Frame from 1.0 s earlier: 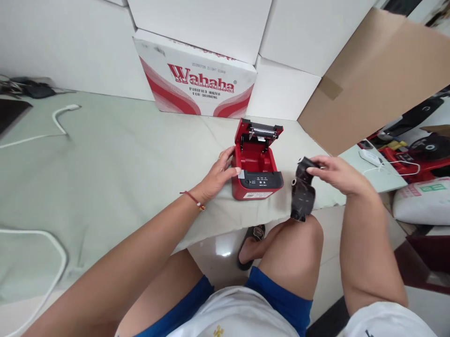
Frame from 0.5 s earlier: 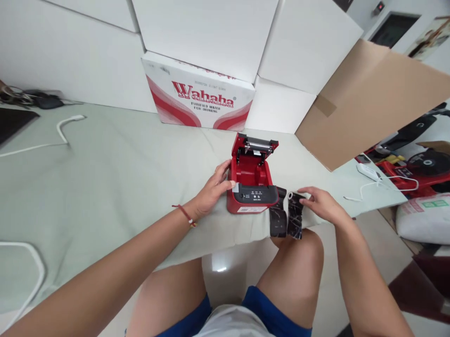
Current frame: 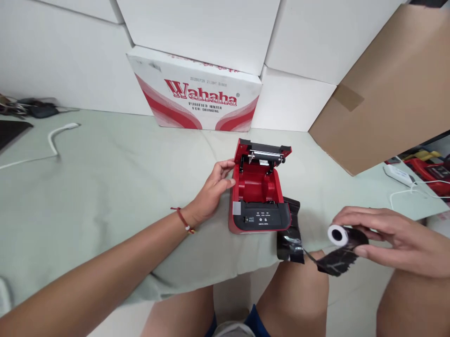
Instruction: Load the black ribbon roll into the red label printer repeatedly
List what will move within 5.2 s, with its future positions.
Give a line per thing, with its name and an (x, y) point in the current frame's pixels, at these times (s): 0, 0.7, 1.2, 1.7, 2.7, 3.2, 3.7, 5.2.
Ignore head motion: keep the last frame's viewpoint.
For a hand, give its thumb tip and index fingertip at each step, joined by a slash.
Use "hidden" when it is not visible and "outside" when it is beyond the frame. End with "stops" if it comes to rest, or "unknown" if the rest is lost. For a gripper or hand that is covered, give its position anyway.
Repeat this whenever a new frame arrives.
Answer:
red and black label printer: (258, 197) (246, 198) (237, 182) (230, 171) (233, 177) stops
black ribbon roll: (312, 214) (307, 212) (234, 172) (225, 169) hidden hidden hidden (230, 182)
left hand: (237, 180)/(237, 162) (252, 151)/(245, 154) (216, 147)/(213, 136) (239, 231)/(258, 222) (250, 249)/(270, 228) (220, 174)/(235, 149) (212, 198)/(240, 156) (215, 165)/(232, 132)

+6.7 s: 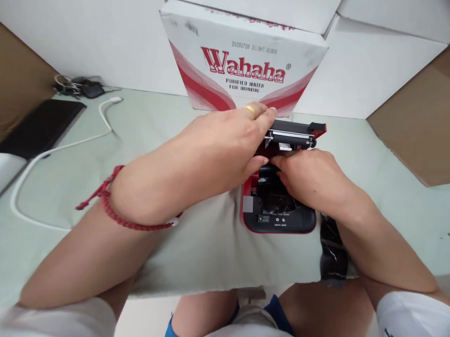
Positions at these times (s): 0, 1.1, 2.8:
black ribbon roll: (330, 225) (330, 225) (290, 180)
black ribbon roll: (271, 175) (340, 181) hidden
left hand: (268, 160)/(278, 122) (256, 159)/(285, 114) (303, 261)/(308, 241)
right hand: (284, 169)/(276, 166) (351, 201)/(330, 174) (287, 180)/(275, 168)

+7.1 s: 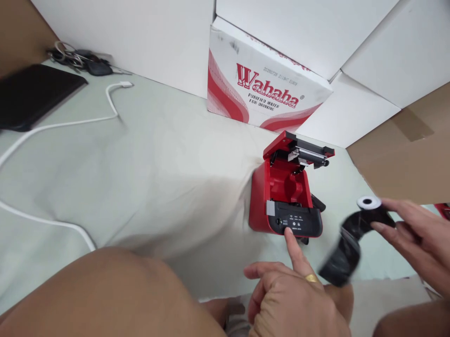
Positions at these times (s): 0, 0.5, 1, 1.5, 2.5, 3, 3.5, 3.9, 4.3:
black ribbon roll: (318, 203) (313, 202) (362, 216) (280, 183) (291, 191) hidden hidden hidden hidden

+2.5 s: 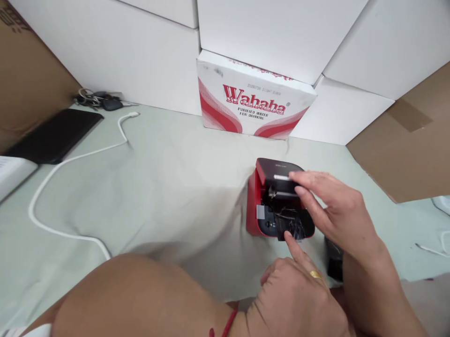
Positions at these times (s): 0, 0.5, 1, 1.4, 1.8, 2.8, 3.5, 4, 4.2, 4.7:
black ribbon roll: (334, 249) (334, 249) (334, 249) (334, 249) (334, 249) (334, 249) (339, 220) (345, 230) (390, 262) (285, 192)
black ribbon roll: (280, 194) hidden hidden hidden hidden (285, 186) (326, 234) stops
left hand: (339, 302)/(316, 268) (330, 306)/(327, 281) unknown
right hand: (300, 190)/(287, 179) (303, 223)/(287, 217) (307, 207)/(289, 211) (309, 219)/(287, 209) (316, 238)/(292, 237) (293, 195)/(286, 187) (335, 218)/(327, 209) (346, 233)/(336, 223) (382, 264)/(358, 242) (285, 194)/(279, 192)

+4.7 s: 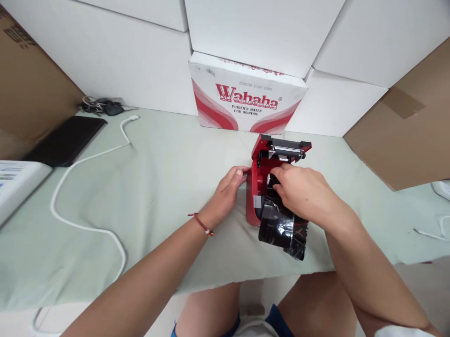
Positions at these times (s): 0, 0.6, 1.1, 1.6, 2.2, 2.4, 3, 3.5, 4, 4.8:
black ribbon roll: (278, 183) (272, 185) (272, 184) (272, 184) (272, 184) (272, 184) (272, 184) (269, 184) (343, 201) (323, 209)
black ribbon roll: (308, 214) (308, 214) (308, 214) (308, 214) (308, 214) (308, 214) (308, 214) (308, 214) (308, 214) (317, 196)
left hand: (242, 170)/(250, 171) (273, 233)/(285, 222) (267, 231)/(286, 231) (255, 203)/(267, 182) (256, 202)/(246, 162) (253, 202)/(246, 157) (253, 202)/(244, 157) (254, 202)/(247, 159) (256, 200)/(252, 159) (256, 199)/(254, 159)
right hand: (279, 185)/(273, 184) (270, 182)/(262, 185) (302, 160)/(294, 144) (302, 193)/(287, 193) (303, 219)/(289, 207) (297, 232)/(285, 219) (296, 206)/(288, 214) (278, 185)/(274, 185) (341, 203)/(334, 198) (320, 206)/(304, 192)

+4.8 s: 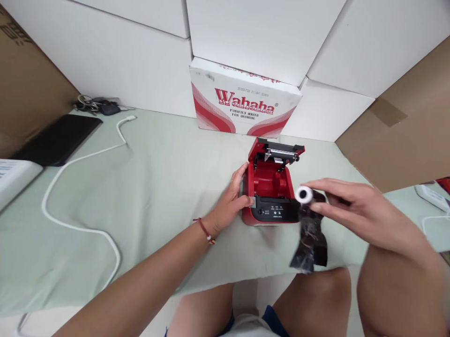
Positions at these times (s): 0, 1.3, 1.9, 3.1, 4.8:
black ribbon roll: (311, 197) (268, 189) hidden hidden (325, 185)
left hand: (253, 200)/(251, 161) (271, 238)/(284, 233) (266, 230)/(279, 228) (254, 200)/(248, 159) (254, 182)/(253, 168)
right hand: (313, 206)/(299, 193) (299, 219)/(291, 199) (308, 180)/(291, 175) (294, 234)/(285, 219) (322, 189)/(321, 187)

